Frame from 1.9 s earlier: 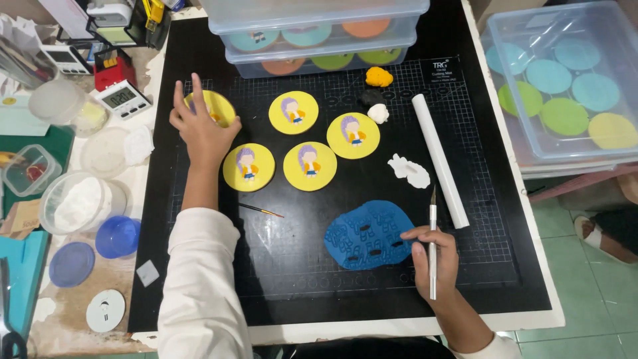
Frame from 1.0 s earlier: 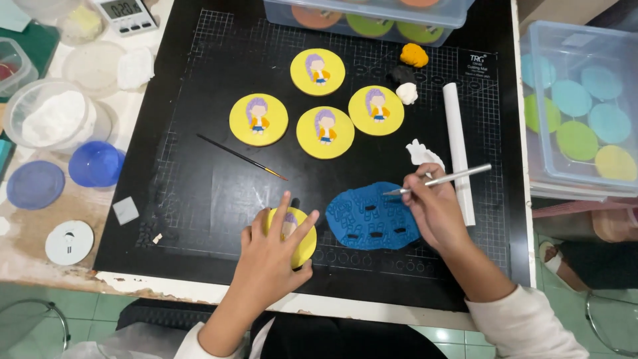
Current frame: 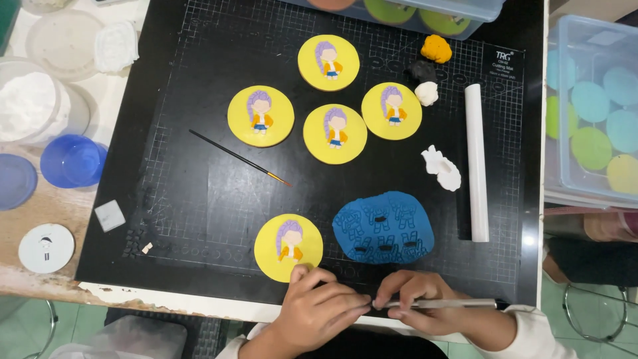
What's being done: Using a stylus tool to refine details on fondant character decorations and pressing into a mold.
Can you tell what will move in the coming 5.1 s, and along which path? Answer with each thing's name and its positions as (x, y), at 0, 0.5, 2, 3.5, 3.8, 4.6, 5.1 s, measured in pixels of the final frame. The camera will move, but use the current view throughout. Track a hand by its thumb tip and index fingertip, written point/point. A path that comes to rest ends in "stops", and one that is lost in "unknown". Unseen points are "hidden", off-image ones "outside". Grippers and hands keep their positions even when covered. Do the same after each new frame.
silver craft knife: (441, 303) (487, 218) (471, 200) (459, 208) (459, 208) (463, 209) (459, 224)
left hand: (367, 304)/(365, 298) (298, 291)/(269, 252) (247, 268)/(246, 248) (250, 269)/(222, 261) (250, 268)/(222, 258) (248, 268)/(237, 281) (247, 268)/(219, 258)
right hand: (392, 311)/(402, 309) (455, 213)/(461, 217) (437, 207)/(445, 197) (427, 211)/(434, 204) (425, 211)/(431, 205) (430, 210)/(434, 206) (423, 217)/(429, 214)

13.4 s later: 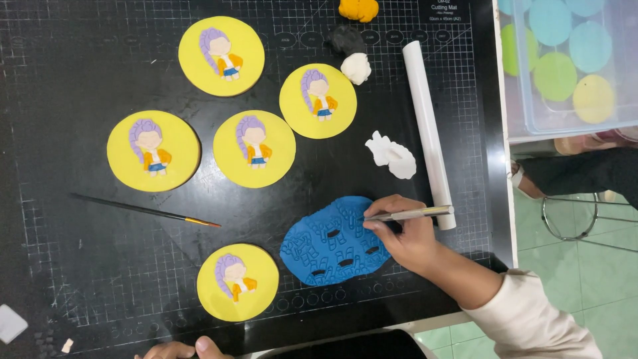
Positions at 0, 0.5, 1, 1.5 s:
silver craft knife: (406, 214) (397, 206) stops
right hand: (369, 217)/(385, 206) (358, 215)/(360, 208) (378, 214)/(375, 204) (373, 213)/(384, 194)

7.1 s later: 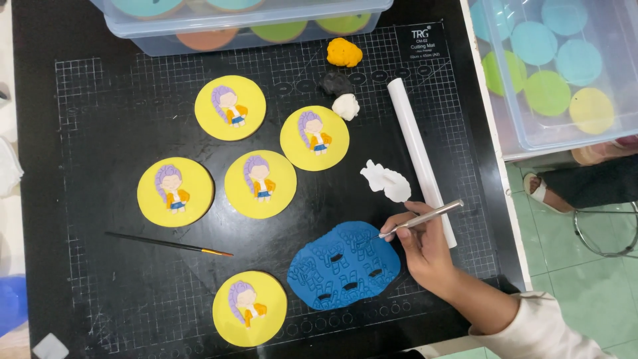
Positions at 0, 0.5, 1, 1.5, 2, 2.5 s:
silver craft knife: (419, 220) (415, 215) (408, 212) (404, 215) (398, 213) (399, 211)
right hand: (404, 229)/(404, 206) (402, 223)/(402, 201) (397, 222)/(397, 195) (393, 228)/(391, 193) (389, 223)/(386, 193) (391, 220)/(391, 189)

